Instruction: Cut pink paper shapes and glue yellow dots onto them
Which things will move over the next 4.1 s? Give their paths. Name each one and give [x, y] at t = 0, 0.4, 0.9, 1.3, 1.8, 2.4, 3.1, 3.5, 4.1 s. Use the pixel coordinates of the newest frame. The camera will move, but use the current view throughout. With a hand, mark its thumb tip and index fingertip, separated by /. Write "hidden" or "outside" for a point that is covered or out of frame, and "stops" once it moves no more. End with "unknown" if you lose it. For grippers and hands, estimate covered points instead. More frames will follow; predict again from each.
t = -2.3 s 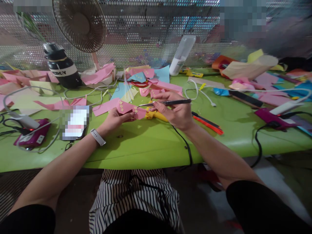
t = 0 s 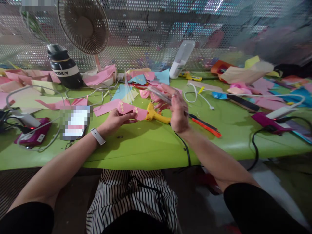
metal tweezers: [162, 97] [160, 110] [160, 111] [159, 111] [159, 111] [162, 111] [163, 111] [162, 111] [165, 110]
left hand: [136, 115]/[135, 113] [128, 104]/[129, 108] [130, 106]/[129, 108] [130, 106]/[129, 108] [130, 107]/[130, 109] [133, 109]/[131, 112] [134, 110]/[132, 113] [133, 110]/[132, 113] [132, 109]/[130, 111]
right hand: [172, 96]/[157, 87] [160, 101]/[150, 109] [148, 112]/[147, 108] [147, 111]/[150, 106] [146, 111]/[151, 106] [149, 110]/[149, 105] [149, 111]/[149, 107] [149, 112]/[149, 107] [151, 108]/[153, 104]

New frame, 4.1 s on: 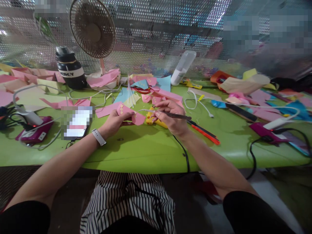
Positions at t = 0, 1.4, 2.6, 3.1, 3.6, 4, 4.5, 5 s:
pink paper cutout with yellow dots: [131, 114] [123, 107] [118, 103] [118, 103] [122, 103] stops
metal tweezers: [167, 114] [159, 115] [143, 138] stops
yellow hot glue gun: [153, 120] [153, 120] [153, 118] [151, 117] [149, 116] stops
left hand: [134, 112]/[132, 114] [130, 113]/[127, 107] [126, 109]/[122, 102] [126, 108]/[122, 107] [130, 111]/[126, 108] [131, 111]/[128, 107] stops
right hand: [153, 112]/[155, 108] [147, 116]/[148, 113] [160, 127]/[159, 122] unknown

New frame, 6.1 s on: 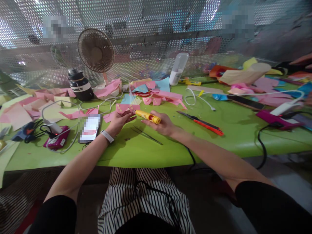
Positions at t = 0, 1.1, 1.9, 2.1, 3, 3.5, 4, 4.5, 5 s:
pink paper cutout with yellow dots: [127, 108] [127, 107] [127, 107] [121, 106] [114, 103] [116, 104] stops
metal tweezers: [149, 136] [149, 136] [149, 136] [149, 136] [146, 125] [149, 120] [143, 112] [141, 114] [140, 116]
yellow hot glue gun: [148, 116] [148, 116] [148, 116] [151, 113] [162, 122] stops
left hand: [134, 113]/[132, 110] [134, 113]/[132, 110] [134, 113]/[132, 111] [129, 110]/[126, 108] [121, 105]/[118, 105] [123, 107]/[120, 107] stops
right hand: [142, 121]/[152, 121] [142, 121]/[153, 121] [142, 120]/[153, 121] [144, 118]/[153, 117] [148, 126]/[144, 123] [144, 121]/[146, 124] [131, 113]/[136, 116] [129, 116]/[134, 118] [129, 118]/[133, 120]

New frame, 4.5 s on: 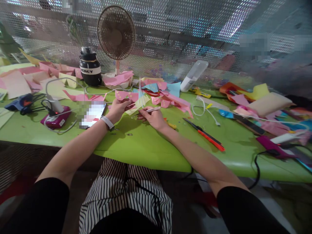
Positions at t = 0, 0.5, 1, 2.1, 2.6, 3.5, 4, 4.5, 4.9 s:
pink paper cutout with yellow dots: [126, 96] [127, 96] [127, 97] [127, 96] [127, 97] [129, 103] [130, 104] [130, 104] [133, 102]
metal tweezers: [149, 110] [148, 113] [150, 111] [150, 110] [150, 110] [150, 110] [149, 110] [150, 111] [161, 106]
left hand: [134, 101]/[130, 100] [134, 101]/[130, 101] [134, 102]/[131, 101] [135, 102]/[132, 101] [134, 102]/[132, 101] [135, 109]/[134, 106] [136, 110]/[133, 108] [136, 110]/[134, 108] [137, 107]/[135, 105]
right hand: [137, 110]/[140, 114] [136, 112]/[139, 115] [139, 109]/[141, 114] [138, 109]/[141, 113] [139, 108]/[141, 112] [139, 108]/[142, 112] [139, 109]/[141, 112] [139, 108]/[141, 111] [151, 101]/[151, 104]

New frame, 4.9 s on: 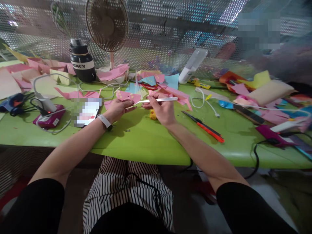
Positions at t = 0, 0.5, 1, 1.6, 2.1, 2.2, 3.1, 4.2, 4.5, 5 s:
pink paper cutout with yellow dots: [128, 97] [133, 97] [135, 98] stops
metal tweezers: [157, 100] [162, 97] [165, 95] stops
left hand: [134, 102]/[131, 101] [138, 104]/[136, 101] [140, 106]/[138, 105] [140, 107]/[138, 107] [140, 107]/[138, 106] [140, 107]/[138, 106] [139, 107]/[139, 104] [140, 106]/[139, 101] stops
right hand: [146, 95]/[147, 99] [153, 91]/[152, 94] stops

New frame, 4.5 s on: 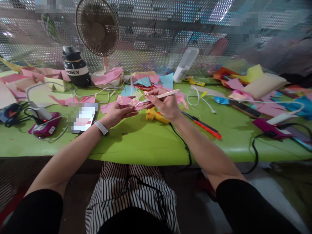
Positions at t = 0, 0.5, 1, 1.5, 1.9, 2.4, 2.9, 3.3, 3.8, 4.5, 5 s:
pink paper cutout with yellow dots: [130, 102] [130, 102] [130, 103] [129, 102] [129, 102] [130, 102] [130, 103] [128, 101] [123, 99] [125, 103] [125, 104]
metal tweezers: [158, 97] [158, 97] [158, 97] [165, 94] [159, 97] [158, 97] [157, 98] [165, 93] [163, 94] [148, 105] [145, 105]
left hand: [135, 108]/[135, 101] [135, 109]/[136, 102] [136, 109]/[137, 102] [134, 108]/[134, 100] [134, 108]/[135, 101] [135, 108]/[136, 101] [135, 108]/[136, 101] [133, 107]/[133, 99] [130, 103]/[128, 95] [133, 105]/[131, 98] [130, 101]/[127, 94]
right hand: [146, 96]/[147, 96] [146, 96]/[147, 96] [146, 96]/[145, 96] [154, 89]/[154, 93] [147, 94]/[149, 96] [147, 94]/[147, 95] [146, 95]/[146, 96] [154, 87]/[154, 92] [153, 88]/[152, 90] [135, 106]/[138, 100] [133, 109]/[135, 102]

